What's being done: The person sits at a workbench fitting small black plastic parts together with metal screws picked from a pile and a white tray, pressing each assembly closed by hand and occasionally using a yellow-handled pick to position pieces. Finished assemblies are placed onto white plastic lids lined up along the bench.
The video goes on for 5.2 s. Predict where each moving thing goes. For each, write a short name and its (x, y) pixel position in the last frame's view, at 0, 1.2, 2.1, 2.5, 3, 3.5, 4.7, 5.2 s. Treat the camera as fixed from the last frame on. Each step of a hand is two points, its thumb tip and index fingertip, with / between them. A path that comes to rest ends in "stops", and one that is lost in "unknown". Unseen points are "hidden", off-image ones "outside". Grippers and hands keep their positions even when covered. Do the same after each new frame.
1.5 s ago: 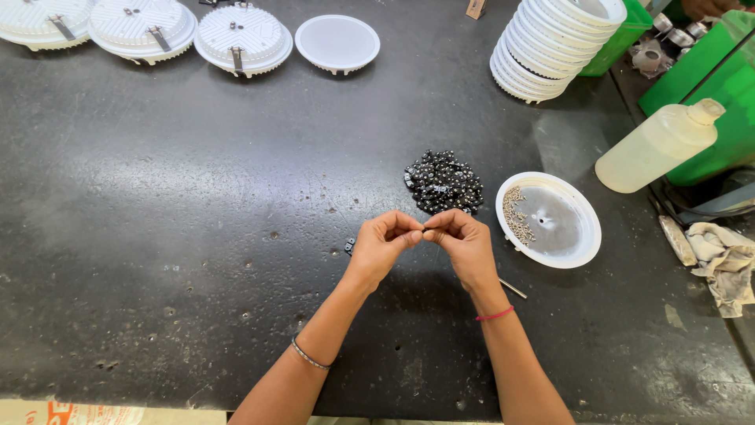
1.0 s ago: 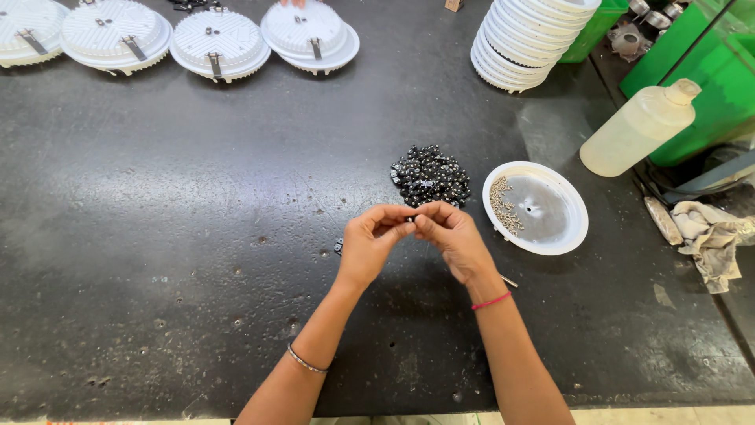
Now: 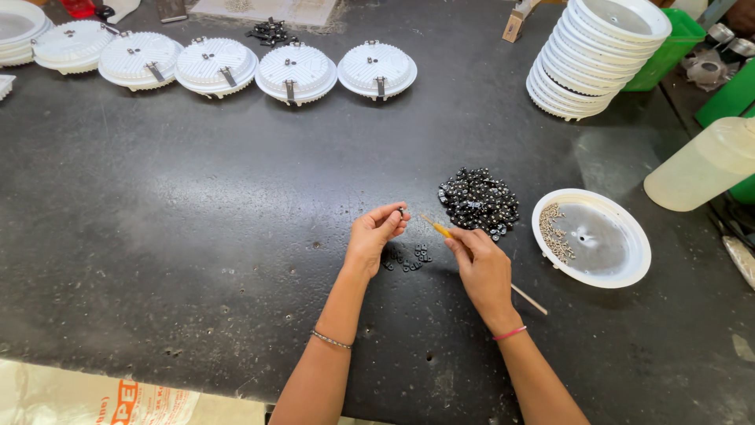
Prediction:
yellow-handled metal pick: (474, 256) (482, 258) (477, 261) (477, 259) (477, 257) (477, 256) (478, 255) (490, 261)
small black plastic part: (401, 213) (410, 223) (409, 229) (408, 227) (408, 228) (408, 228) (408, 227) (401, 221)
left hand: (399, 213)/(405, 204) (407, 223)/(413, 217) (408, 229)/(413, 222) (407, 228)/(412, 221) (407, 227)/(412, 221) (407, 228)/(412, 221) (407, 228)/(413, 222) (399, 223)/(404, 215)

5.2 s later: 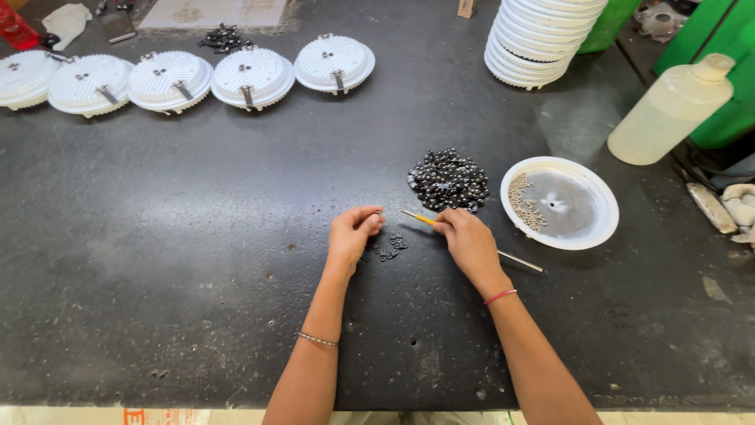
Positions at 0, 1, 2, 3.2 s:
small black plastic part: (380, 213) (353, 209) hidden hidden
left hand: (378, 215)/(382, 206) (350, 214)/(349, 210) (365, 253)/(361, 244) unknown
right hand: (436, 226)/(440, 226) (486, 198)/(489, 197) (540, 212)/(543, 204) (409, 227)/(406, 220)

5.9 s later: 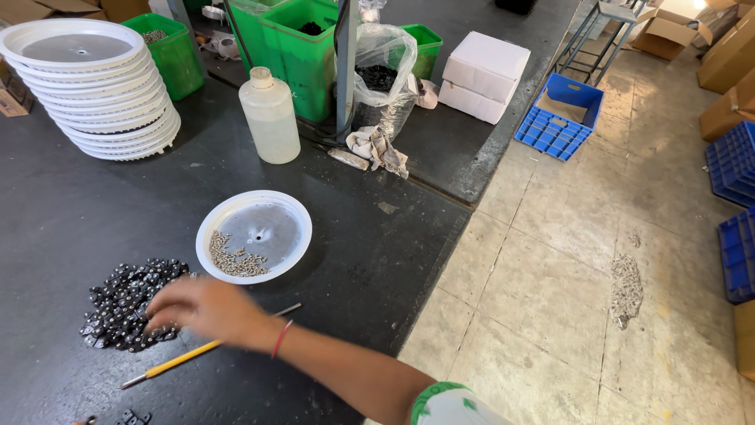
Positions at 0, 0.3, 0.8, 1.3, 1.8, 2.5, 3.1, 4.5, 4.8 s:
small black plastic part: hidden hidden outside (92, 411) (110, 391) (145, 366) (157, 363) (177, 363) (179, 363)
right hand: (154, 327)/(154, 317) (219, 269)/(221, 267) (242, 273)/(233, 262) (243, 263)/(244, 261) (264, 255)/(256, 246) (204, 276)/(205, 271) (164, 358)/(167, 351) (191, 350)/(178, 355) (191, 351)/(179, 356)

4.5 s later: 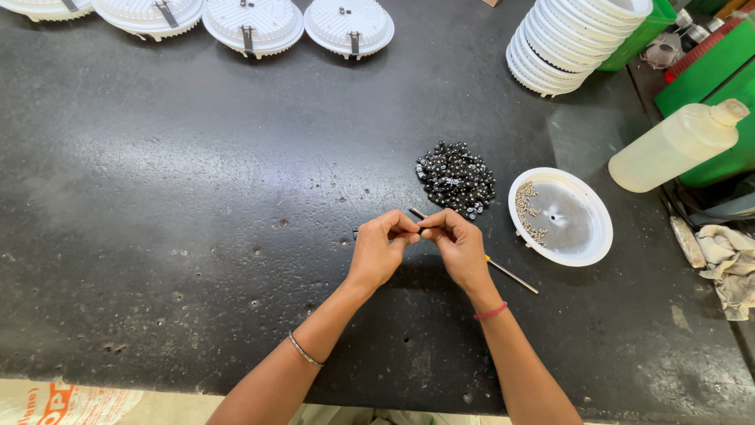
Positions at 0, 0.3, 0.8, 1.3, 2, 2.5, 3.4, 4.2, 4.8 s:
small black plastic part: hidden hidden hidden hidden (388, 228) (395, 215) (408, 214) (422, 223) (426, 227)
left hand: (410, 234)/(412, 228) (410, 235)/(412, 230) (385, 204)/(381, 196) (389, 217)/(383, 211) (386, 231)/(383, 224) (391, 218)/(386, 211) (404, 220)/(402, 210) (418, 227)/(416, 220) (421, 231)/(421, 222)
right hand: (430, 231)/(423, 226) (429, 232)/(423, 227) (489, 193)/(491, 183) (492, 192)/(491, 199) (526, 222)/(529, 213) (531, 210)/(532, 207) (443, 214)/(445, 209) (428, 223)/(433, 219) (432, 225)/(430, 220)

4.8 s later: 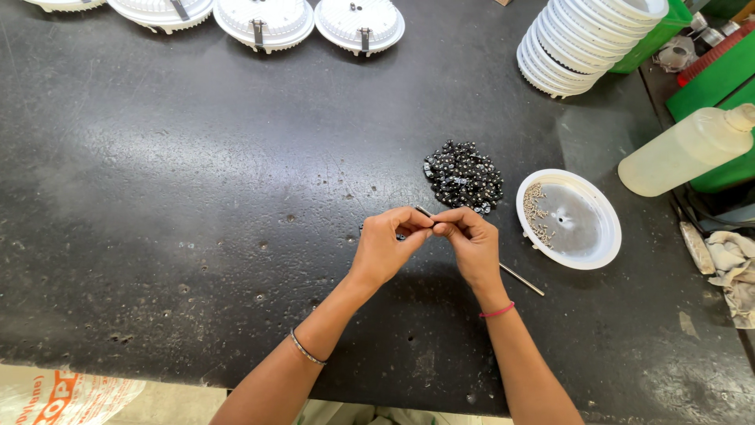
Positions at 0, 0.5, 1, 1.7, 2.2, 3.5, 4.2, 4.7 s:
small black plastic part: (432, 227) (427, 220) (410, 212) (414, 206) (429, 217) (426, 229) hidden hidden
left hand: (427, 230)/(428, 221) (420, 225)/(420, 216) (406, 216)/(399, 213) (412, 212)/(412, 205) (424, 224)/(420, 217) (421, 232)/(419, 223) (363, 205)/(359, 200) (370, 229)/(366, 223)
right hand: (438, 225)/(436, 219) (443, 218)/(442, 210) (543, 225)/(547, 220) (529, 200)/(531, 197) (441, 217)/(442, 213) (435, 227)/(434, 224) (534, 192)/(533, 188) (552, 220)/(557, 211)

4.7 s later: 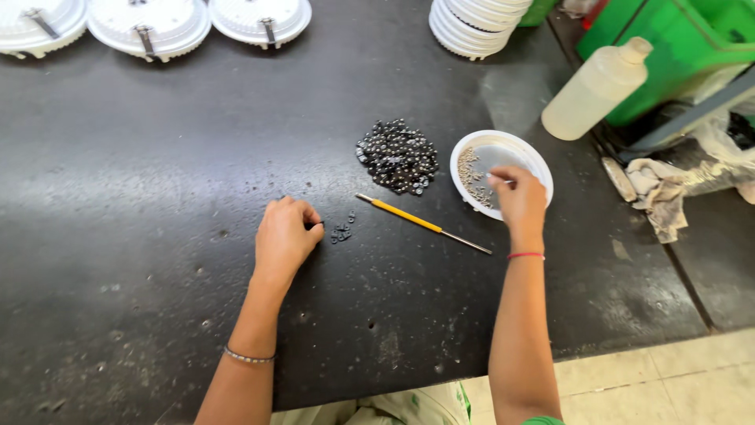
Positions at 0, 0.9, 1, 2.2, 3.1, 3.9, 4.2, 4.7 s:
small black plastic part: (320, 223) (347, 204) (354, 203) (368, 207) (358, 197) (352, 196) (354, 196) (359, 196)
left hand: (318, 226)/(313, 221) (342, 209)/(340, 196) (348, 210)/(348, 198) (363, 211)/(361, 203) (355, 205)/(350, 202) (350, 201)/(349, 194) (351, 202)/(352, 194) (356, 202)/(357, 193)
right hand: (493, 180)/(496, 171) (472, 173)/(474, 169) (451, 166)/(455, 164) (376, 209)/(380, 203) (437, 176)/(437, 165) (468, 186)/(468, 180) (469, 189)/(467, 179) (480, 189)/(474, 177)

